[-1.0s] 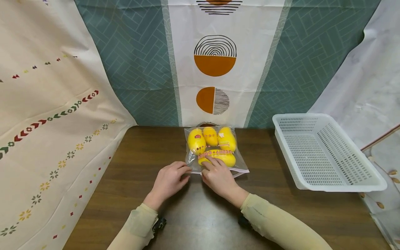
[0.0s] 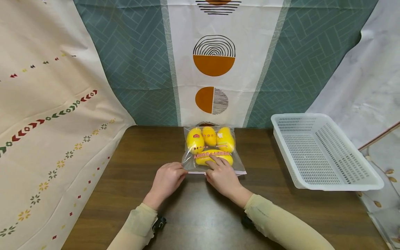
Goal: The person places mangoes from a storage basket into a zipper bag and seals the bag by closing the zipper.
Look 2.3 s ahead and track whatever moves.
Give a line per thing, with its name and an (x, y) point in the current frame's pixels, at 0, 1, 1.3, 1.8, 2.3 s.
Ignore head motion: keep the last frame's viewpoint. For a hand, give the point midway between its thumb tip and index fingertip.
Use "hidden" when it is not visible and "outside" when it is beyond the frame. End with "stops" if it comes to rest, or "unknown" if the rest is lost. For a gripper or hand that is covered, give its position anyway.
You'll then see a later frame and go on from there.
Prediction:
right hand: (206, 174) (223, 176) (228, 176) (236, 175) unknown

